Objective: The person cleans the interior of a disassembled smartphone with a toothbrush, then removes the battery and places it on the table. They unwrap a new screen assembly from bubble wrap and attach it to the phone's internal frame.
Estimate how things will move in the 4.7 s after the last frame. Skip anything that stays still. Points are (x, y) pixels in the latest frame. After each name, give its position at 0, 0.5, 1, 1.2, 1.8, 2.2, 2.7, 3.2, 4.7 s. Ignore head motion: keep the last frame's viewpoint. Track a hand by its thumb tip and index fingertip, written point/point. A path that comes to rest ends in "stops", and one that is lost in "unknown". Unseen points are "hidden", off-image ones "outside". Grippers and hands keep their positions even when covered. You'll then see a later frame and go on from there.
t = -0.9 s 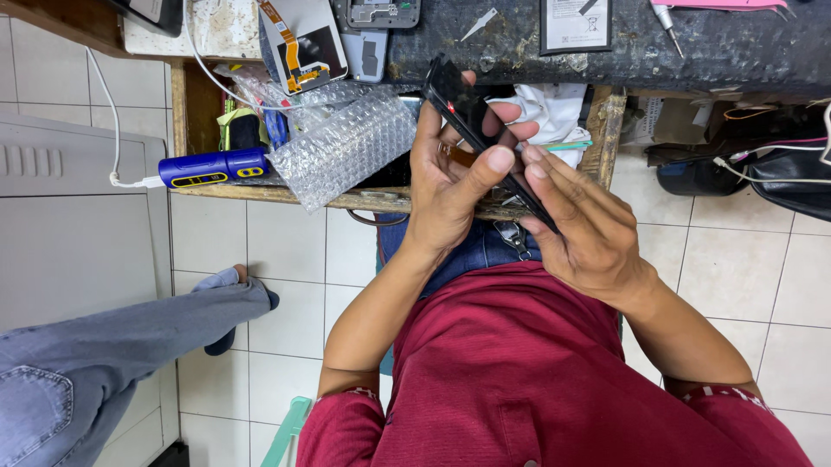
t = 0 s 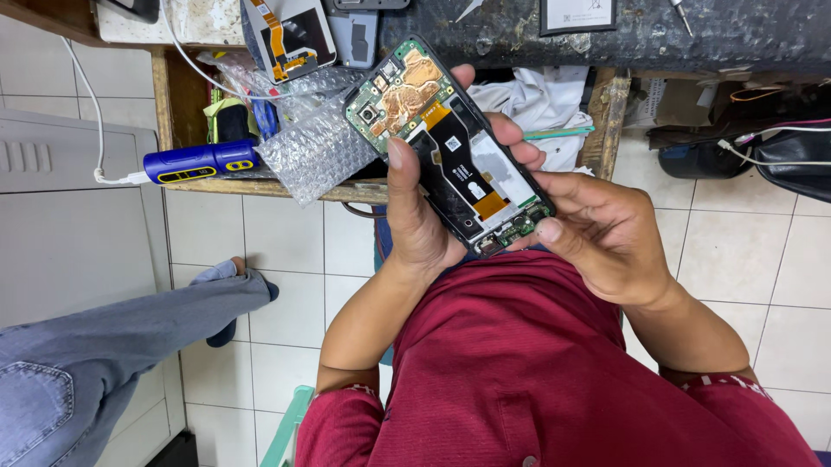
disassembled black smartphone: (448, 147) (443, 159) (445, 160) (457, 164) (463, 166) (470, 171) (494, 190) (504, 198) (429, 158)
left hand: (385, 148)/(462, 87) (418, 187)/(464, 98) (431, 165)/(475, 104) (445, 159)/(493, 108) (459, 163)/(499, 113) (478, 183)/(507, 120) (480, 188)/(528, 142) (483, 198)/(545, 163) (390, 191)/(451, 93)
right hand: (543, 223)/(524, 181) (550, 206)/(527, 192) (545, 210)/(537, 187) (543, 207)/(541, 192) (540, 210)/(541, 195) (540, 198)/(551, 193) (550, 186)/(548, 156) (555, 179)/(559, 174) (524, 222)/(521, 206)

